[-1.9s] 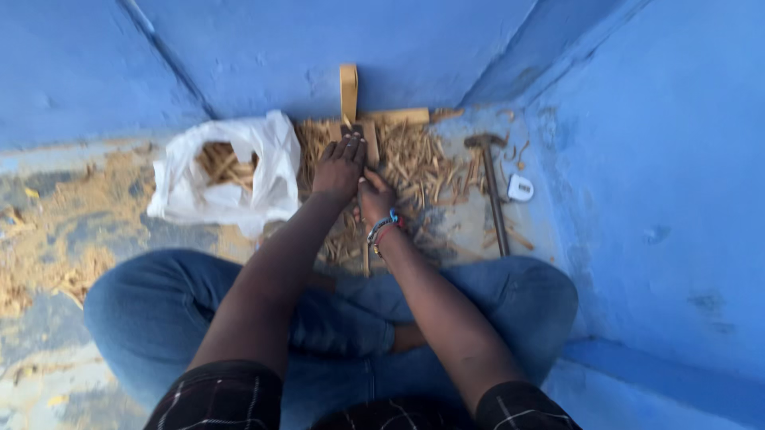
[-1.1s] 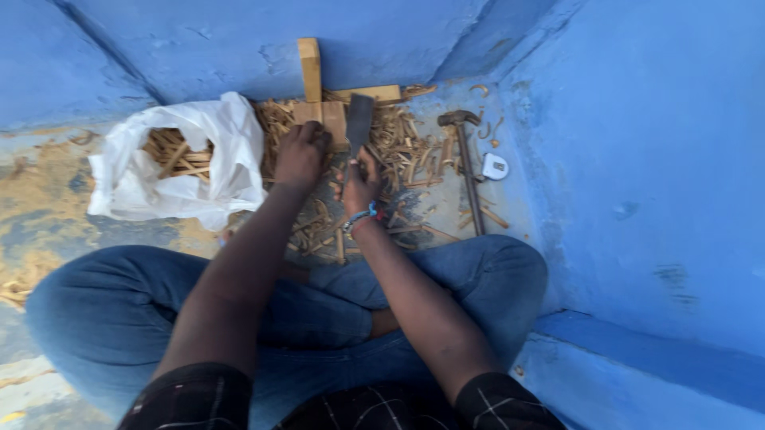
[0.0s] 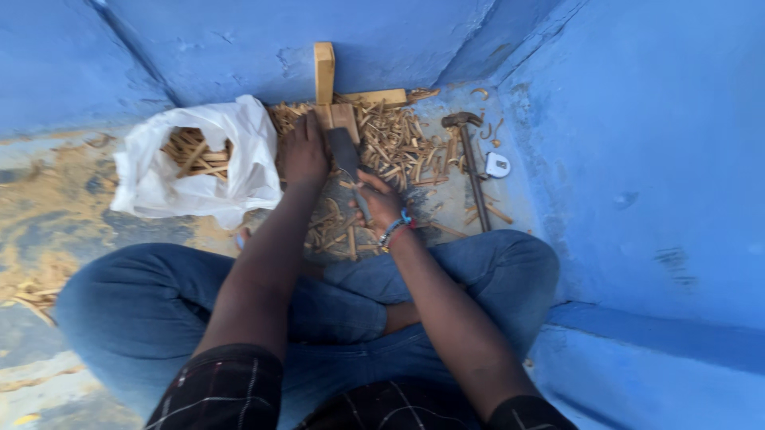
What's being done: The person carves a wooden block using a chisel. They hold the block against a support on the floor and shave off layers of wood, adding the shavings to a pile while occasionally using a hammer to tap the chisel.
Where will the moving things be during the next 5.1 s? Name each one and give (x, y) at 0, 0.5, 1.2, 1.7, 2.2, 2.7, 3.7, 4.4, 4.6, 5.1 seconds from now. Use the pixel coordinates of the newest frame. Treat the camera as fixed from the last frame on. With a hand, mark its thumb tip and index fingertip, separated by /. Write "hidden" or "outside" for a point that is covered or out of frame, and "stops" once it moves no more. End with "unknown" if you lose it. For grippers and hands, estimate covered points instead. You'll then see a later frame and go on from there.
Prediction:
wide-bladed chisel with grey handle: (351, 172) (338, 151) (339, 153) (388, 133) (392, 148) (410, 149) (453, 139) (506, 159) (511, 176) (488, 172)
thin wooden stick: (330, 118) hidden hidden (337, 125) (352, 144) hidden hidden hidden hidden hidden
left hand: (322, 140)/(307, 108) (327, 152)/(309, 121) (327, 150)/(309, 120) (316, 127)/(317, 119) (341, 135)/(350, 123) (263, 159)/(268, 148) (327, 263)/(316, 237) (343, 276)/(342, 243) (331, 260)/(331, 232) (340, 217)/(344, 209)
right hand: (358, 184)/(355, 170) (348, 166)/(343, 153) (348, 170)/(345, 158) (386, 150)/(388, 140) (390, 163)/(393, 152) (404, 160)/(410, 147) (440, 147)/(444, 145) (497, 176)/(507, 159) (499, 192)/(509, 173) (481, 185)/(490, 170)

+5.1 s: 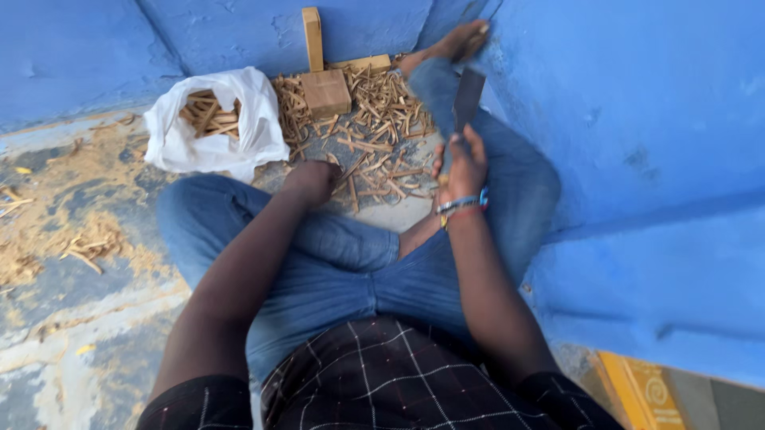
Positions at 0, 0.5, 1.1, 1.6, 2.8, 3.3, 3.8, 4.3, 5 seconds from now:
wide-bladed chisel with grey handle: (460, 125) (433, 146) (420, 160) (393, 149) (364, 160) (345, 125) (343, 135) (342, 155) (333, 141)
thin wooden stick: hidden hidden (385, 169) (341, 146) (320, 93) (318, 93) (317, 88) (313, 82) (313, 82)
left hand: (333, 184)/(338, 179) (386, 187)/(387, 180) (388, 167)/(385, 153) (336, 134)/(339, 137) (313, 90)/(310, 76) (317, 116)/(319, 107) (316, 110)/(317, 103) (342, 159)/(344, 116) (328, 125)/(325, 94)
right hand: (454, 137)/(464, 125) (430, 158)/(437, 150) (414, 169)/(424, 160) (392, 162)/(398, 153) (363, 172)/(367, 161) (347, 141)/(351, 128) (344, 150)/(347, 138) (344, 167)/(346, 153) (334, 138)/(334, 131)

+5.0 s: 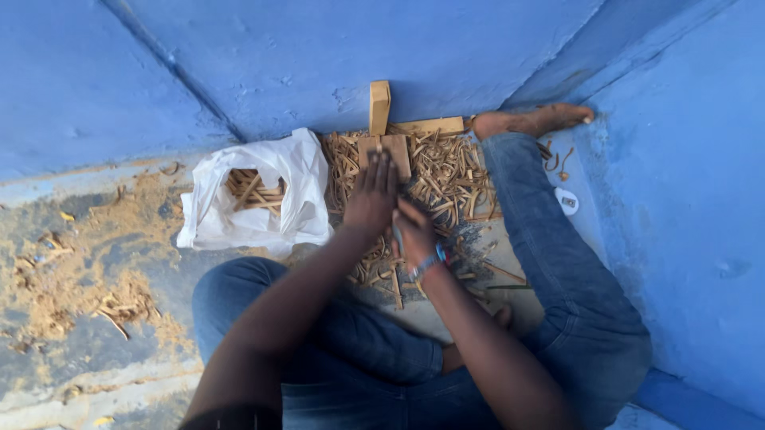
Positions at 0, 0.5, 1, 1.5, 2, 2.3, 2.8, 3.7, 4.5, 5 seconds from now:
wide-bladed chisel with grey handle: (393, 213) (380, 202) (394, 233) (392, 193) (383, 215) (392, 229) (387, 203) (436, 176) (408, 196) (402, 195)
left hand: (389, 192)/(391, 158) (379, 193)/(372, 154) (395, 217)/(390, 182) (393, 179)/(390, 144) (381, 202)/(375, 166) (394, 209)/(389, 176) (386, 186)/(379, 151) (378, 180)/(381, 169) (373, 181)/(380, 164) (370, 179)/(374, 166)
right hand: (395, 213)/(395, 198) (382, 212)/(382, 192) (398, 233)/(395, 216) (396, 191)/(392, 178) (386, 222)/(383, 204) (395, 230)/(393, 212) (391, 204)/(391, 191) (435, 195)/(442, 177) (409, 211)/(413, 194) (403, 212)/(407, 196)

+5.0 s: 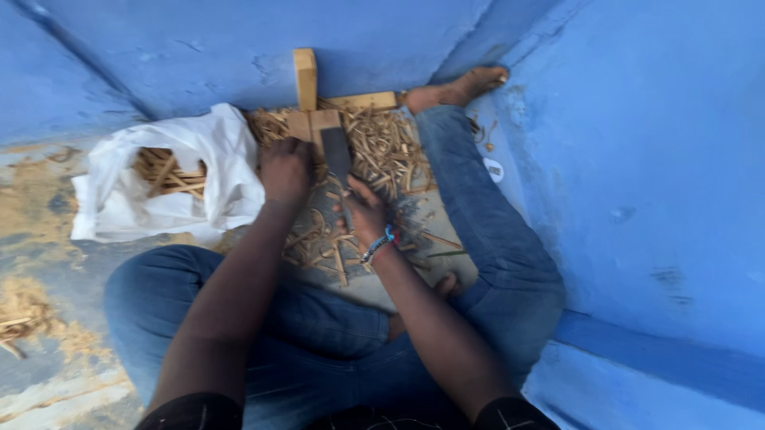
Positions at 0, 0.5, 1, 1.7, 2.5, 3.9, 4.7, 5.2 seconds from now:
wide-bladed chisel with grey handle: (342, 177) (340, 181) (334, 192) (326, 198) (329, 186) (318, 161) (340, 171) (346, 171)
left hand: (308, 162)/(310, 148) (313, 166)/(304, 142) (335, 186)/(352, 205) (329, 191)/(346, 212) (330, 180)/(345, 199) (319, 155)/(326, 176) (303, 135)/(310, 126) (305, 142)/(311, 137)
right hand: (344, 194)/(348, 178) (340, 198)/(346, 178) (341, 211)/(335, 193) (333, 209)/(327, 200) (338, 205)/(330, 191) (325, 176)/(322, 162) (350, 186)/(347, 169) (349, 186)/(349, 171)

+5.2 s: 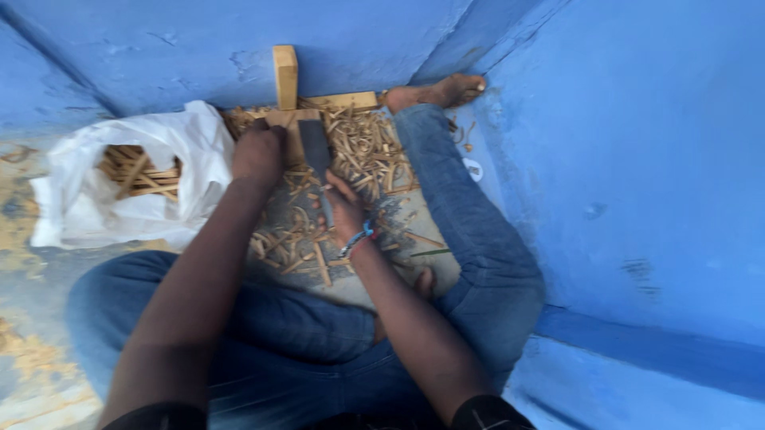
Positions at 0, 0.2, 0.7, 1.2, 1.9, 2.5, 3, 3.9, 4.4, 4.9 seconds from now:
wide-bladed chisel with grey handle: (320, 170) (329, 173) (346, 160) (329, 161) (338, 153) (334, 156) (330, 166) (315, 178) (309, 159) (316, 169)
left hand: (276, 140)/(282, 134) (282, 149)/(285, 143) (283, 128)/(283, 129) (287, 144)/(290, 134) (283, 147)/(288, 131) (286, 149)/(293, 134) (292, 149)/(297, 131) (317, 172)/(333, 192) (309, 151)/(323, 173) (275, 138)/(267, 122)
right hand: (324, 185)/(324, 169) (334, 190)/(335, 174) (346, 176)/(347, 160) (332, 182)/(333, 167) (338, 171)/(341, 156) (335, 169)/(338, 155) (331, 180)/(334, 164) (324, 195)/(318, 180) (316, 167)/(310, 153) (323, 183)/(319, 167)

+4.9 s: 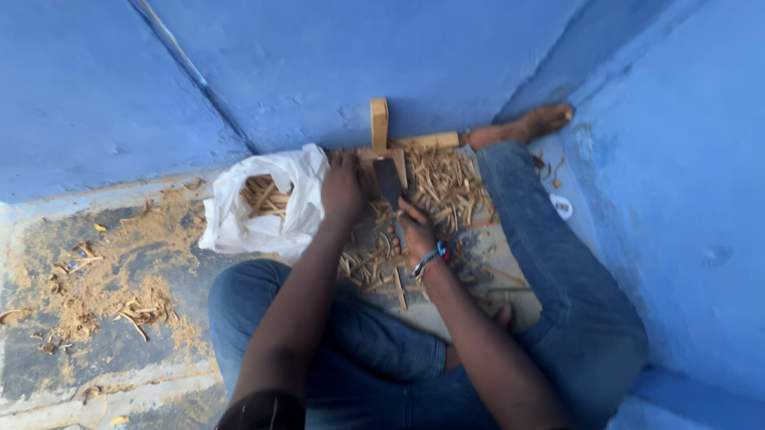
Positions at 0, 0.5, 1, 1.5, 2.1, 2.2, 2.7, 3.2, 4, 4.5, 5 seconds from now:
wide-bladed chisel with grey handle: (393, 201) (404, 197) (393, 145) (397, 145) (395, 144) (394, 147) (379, 141) (385, 147) (406, 155) (394, 150) (404, 169)
left hand: (361, 172)/(356, 159) (356, 173)/(363, 162) (376, 168)/(381, 161) (375, 168)/(379, 164) (380, 178)/(380, 174) (380, 177)/(378, 174) (378, 176)/(377, 173) (380, 173)/(380, 170) (377, 169)/(377, 167) (382, 176)/(381, 172) (370, 168)/(378, 157)
right hand: (399, 214)/(396, 200) (425, 200)/(408, 183) (386, 116)/(411, 131) (416, 120)/(404, 130) (413, 116)/(411, 137) (413, 117)/(410, 137) (396, 111)/(397, 131) (404, 119)/(405, 138) (436, 115)/(425, 133) (413, 112)/(407, 131) (435, 146)/(420, 159)

